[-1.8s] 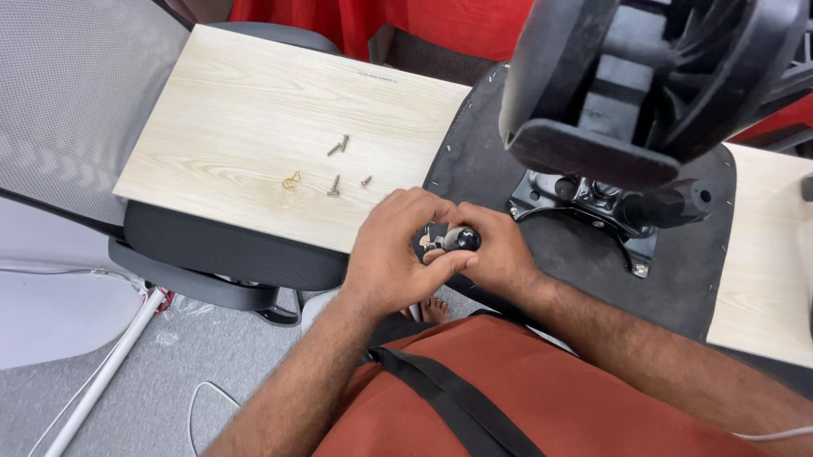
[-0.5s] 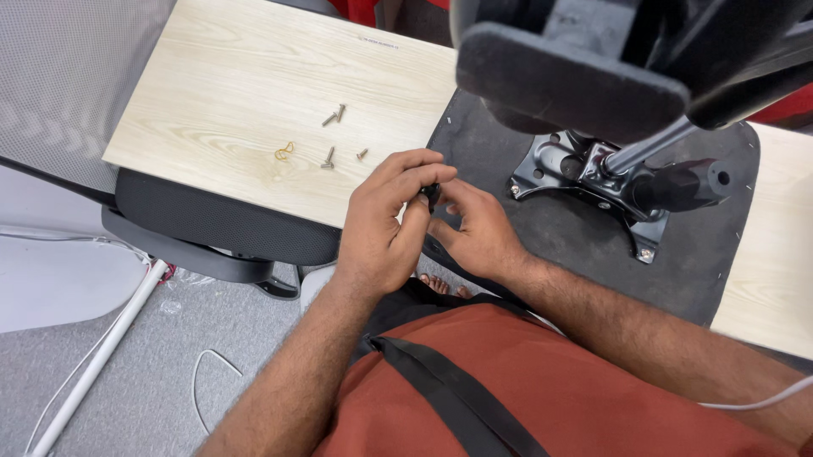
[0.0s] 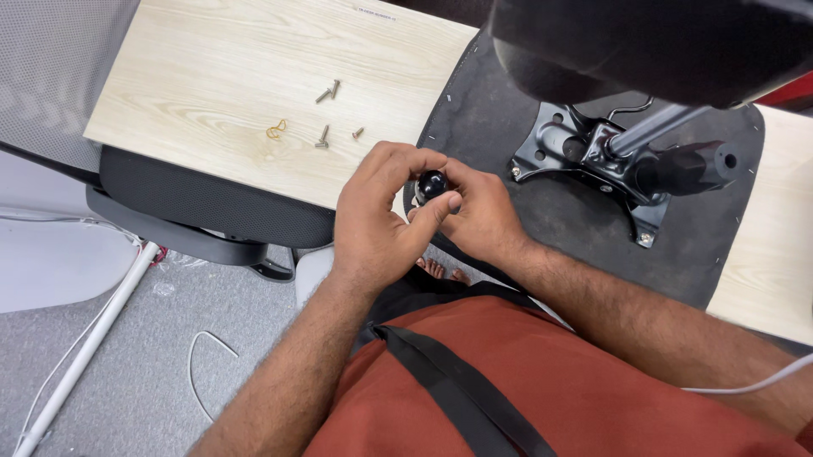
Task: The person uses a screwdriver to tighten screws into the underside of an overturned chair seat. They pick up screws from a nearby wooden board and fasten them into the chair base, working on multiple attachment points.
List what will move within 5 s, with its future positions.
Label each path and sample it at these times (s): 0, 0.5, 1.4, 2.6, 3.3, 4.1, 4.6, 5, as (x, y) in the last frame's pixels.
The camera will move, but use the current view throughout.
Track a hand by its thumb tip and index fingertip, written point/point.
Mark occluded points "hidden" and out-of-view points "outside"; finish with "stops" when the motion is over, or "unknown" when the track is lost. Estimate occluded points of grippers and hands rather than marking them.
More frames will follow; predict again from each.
black-handled screwdriver: (431, 187) (430, 187) (454, 216) (452, 197) (432, 167) (422, 202) (442, 196) (411, 188)
left hand: (457, 198)/(442, 164) (460, 194)/(461, 174) (495, 235)/(458, 201) (446, 214)/(447, 192) (435, 205)/(424, 165) (425, 209)/(429, 194) (437, 203)/(430, 172) (418, 200)/(424, 184)
right hand: (415, 210)/(426, 178) (421, 206)/(437, 213) (423, 210)/(432, 194) (407, 238)/(441, 175) (423, 186)/(431, 150) (426, 224)/(399, 171) (400, 225)/(424, 183) (428, 218)/(405, 169)

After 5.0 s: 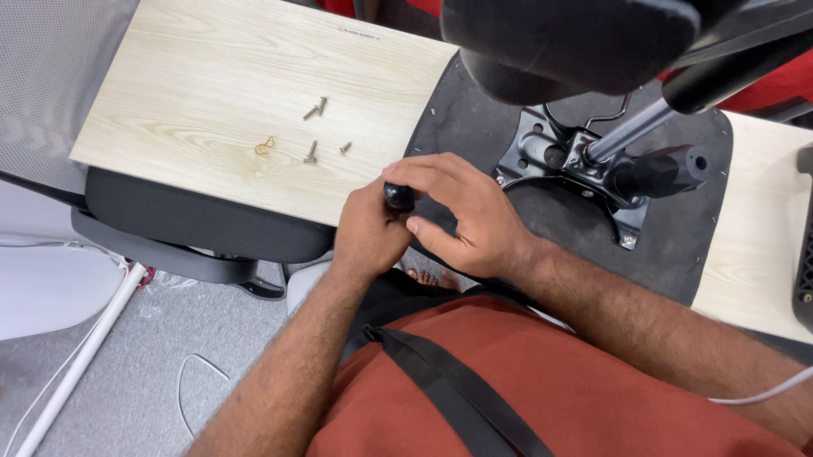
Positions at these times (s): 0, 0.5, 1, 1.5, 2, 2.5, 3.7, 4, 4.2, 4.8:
black-handled screwdriver: (399, 197) (417, 192) (402, 175) (386, 177) (392, 159) (518, 205) (539, 340) (566, 356) (560, 348) (563, 343)
left hand: (407, 209)/(412, 193) (429, 213)/(411, 178) (394, 202)/(406, 173) (393, 211)/(403, 179) (384, 223)/(386, 168) (387, 228)/(389, 175) (441, 214)/(433, 224) (463, 220)/(439, 228) (472, 166)/(453, 183) (477, 174)/(462, 182)
right hand: (416, 224)/(392, 177) (406, 206)/(420, 177) (380, 184)/(383, 148) (346, 188)/(393, 167) (376, 164)/(406, 147) (557, 173)/(564, 162) (520, 269)/(569, 256) (560, 281)/(615, 279) (552, 275)/(625, 288) (553, 286)/(628, 291)

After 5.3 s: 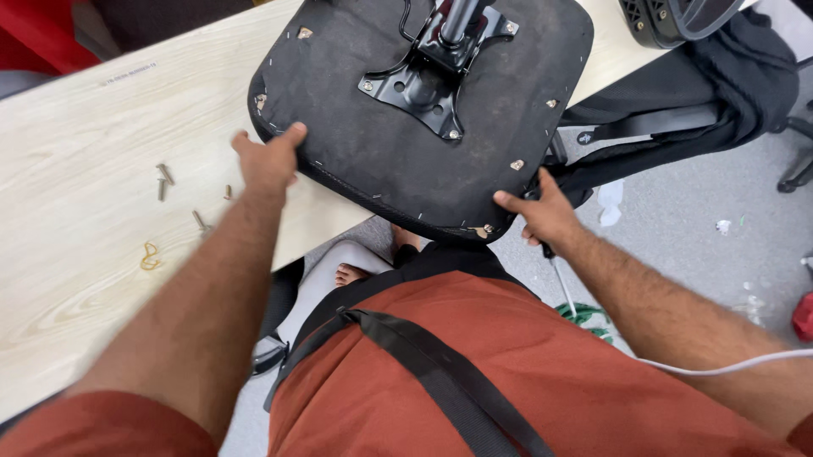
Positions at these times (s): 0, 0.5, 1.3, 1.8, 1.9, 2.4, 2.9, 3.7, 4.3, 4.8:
black-handled screwdriver: (546, 246) (541, 249) (548, 261) (549, 241) (557, 228) (554, 232) (483, 191) (457, 184) (455, 181) (459, 175)
black office chair seat with base: (429, 76) (424, 79) (435, 68) (434, 64) (436, 59) (438, 61) (456, 69) stops
small metal screw: (198, 218) (198, 218) (198, 218) (198, 218) (198, 218) (198, 218) (198, 218) (207, 222) (214, 224) (189, 206)
left hand: (301, 126)/(237, 132) (277, 122)/(257, 113) (310, 169)/(283, 165) (328, 182)/(310, 181) (343, 189)/(323, 191) (359, 214)/(337, 216) (208, 248)/(188, 240) (211, 232)/(210, 224) (208, 230)/(210, 227) (184, 211)/(183, 202)
right hand: (496, 196)/(539, 166) (488, 210)/(517, 177) (517, 198)/(543, 199) (527, 184)/(540, 189) (535, 172)/(548, 175) (518, 179)/(544, 174) (456, 196)/(460, 182) (429, 191)/(432, 180) (427, 188)/(429, 178) (427, 183)/(430, 172)

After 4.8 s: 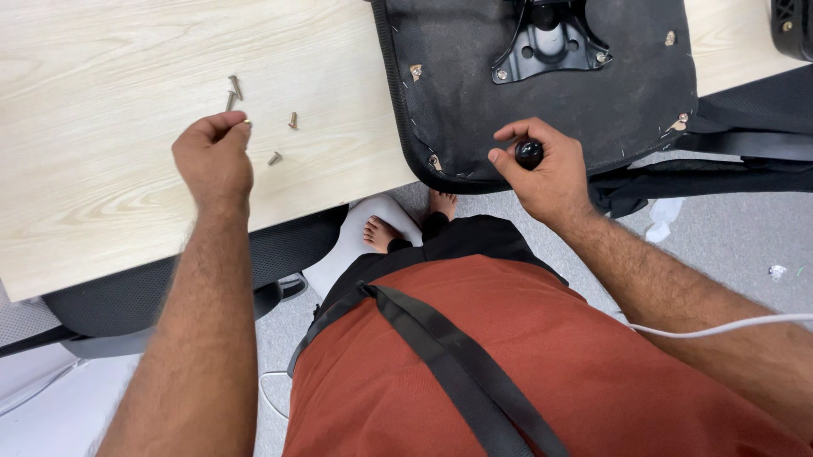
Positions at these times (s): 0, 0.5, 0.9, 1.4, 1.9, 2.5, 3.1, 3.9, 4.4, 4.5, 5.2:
black-handled screwdriver: (528, 154) (542, 132) (551, 131) (551, 141) (538, 115) (520, 121) (513, 124) (517, 125) (497, 132) (496, 136) (492, 150)
small metal screw: (246, 123) (441, 161) (432, 173) (439, 171) (448, 170) (445, 170) (449, 173) (448, 172) (443, 171) (443, 172) hidden
left hand: (249, 124)/(249, 115) (436, 160)/(453, 154) (424, 174)/(439, 169) (432, 168)/(439, 164) (445, 172)/(446, 165) (441, 172)/(444, 165) (431, 165)/(439, 130) (448, 176)/(444, 168) (446, 178)/(440, 167) (449, 180)/(438, 169) (447, 175)/(438, 176)
right hand: (494, 153)/(499, 143) (500, 134)/(506, 119) (506, 137)/(511, 121) (521, 145)/(520, 127) (551, 110)/(551, 78) (542, 134)/(528, 79) (473, 149)/(519, 102) (473, 145)/(506, 108) (460, 137)/(483, 129) (458, 142)/(480, 135) (456, 150)/(478, 145)

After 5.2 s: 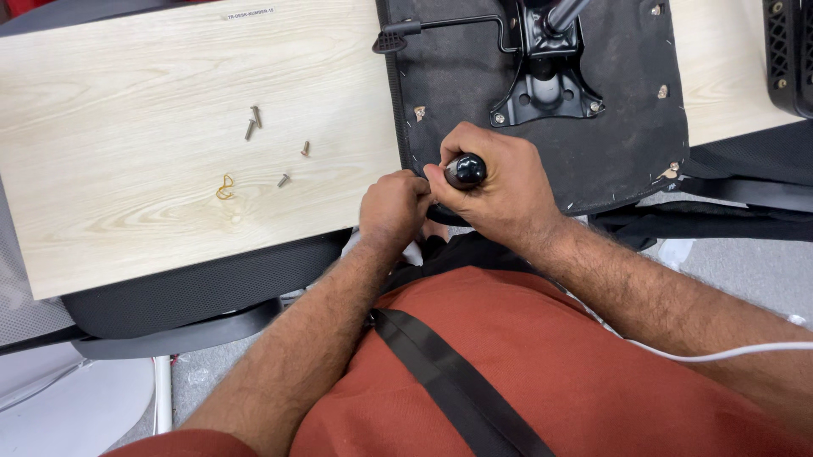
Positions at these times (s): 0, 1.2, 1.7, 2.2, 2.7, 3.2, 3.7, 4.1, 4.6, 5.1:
black-handled screwdriver: (464, 173) (452, 152) (452, 148) (447, 141) (461, 141) (452, 142) (475, 143) (462, 140) (464, 177) (460, 170)
left hand: (436, 196)/(428, 196) (447, 181)/(444, 171) (465, 195)/(438, 159) (447, 171)/(445, 151) (447, 179)/(449, 140) (453, 163)/(453, 129) (466, 179)/(452, 152) (457, 168)/(457, 132) (462, 192)/(458, 162) (462, 192)/(457, 148)
right hand: (430, 171)/(451, 168) (431, 172)/(432, 118) (434, 166)/(436, 117) (458, 146)/(441, 95) (441, 158)/(471, 119) (456, 147)/(439, 107) (436, 171)/(482, 129) (468, 149)/(456, 112) (438, 212)/(472, 159) (449, 194)/(445, 149)

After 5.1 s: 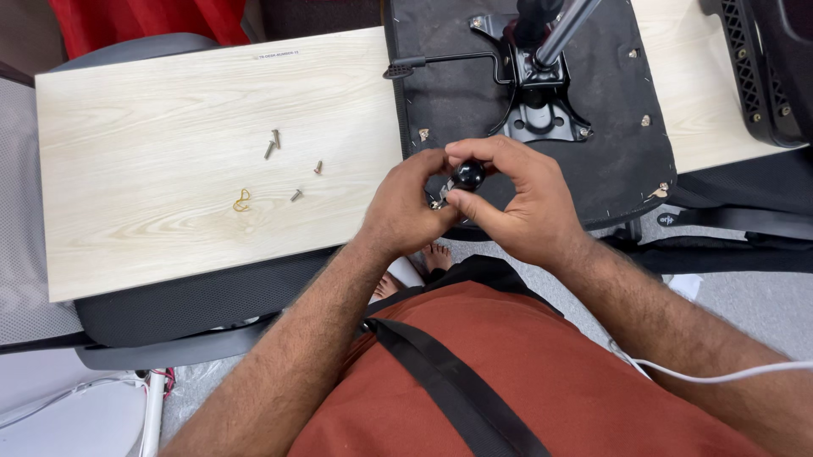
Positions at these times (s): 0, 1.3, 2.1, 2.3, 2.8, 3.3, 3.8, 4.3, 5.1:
black-handled screwdriver: (464, 178) (468, 185) (464, 180) (476, 187) (477, 185) (481, 196) (461, 173) (460, 172) (458, 166)
left hand: (467, 202)/(461, 161) (495, 200)/(465, 174) (496, 208)/(478, 156) (498, 211)/(481, 172) (472, 198)/(501, 164) (503, 204)/(499, 182) (468, 174)/(481, 157) (469, 175)/(482, 159) (472, 169)/(489, 147)
right hand: (453, 196)/(449, 153) (447, 192)/(471, 168) (459, 198)/(459, 192) (464, 204)/(466, 195) (458, 212)/(453, 207) (462, 215)/(461, 215) (454, 231)/(469, 176) (512, 164)/(514, 111) (480, 152)/(476, 140)

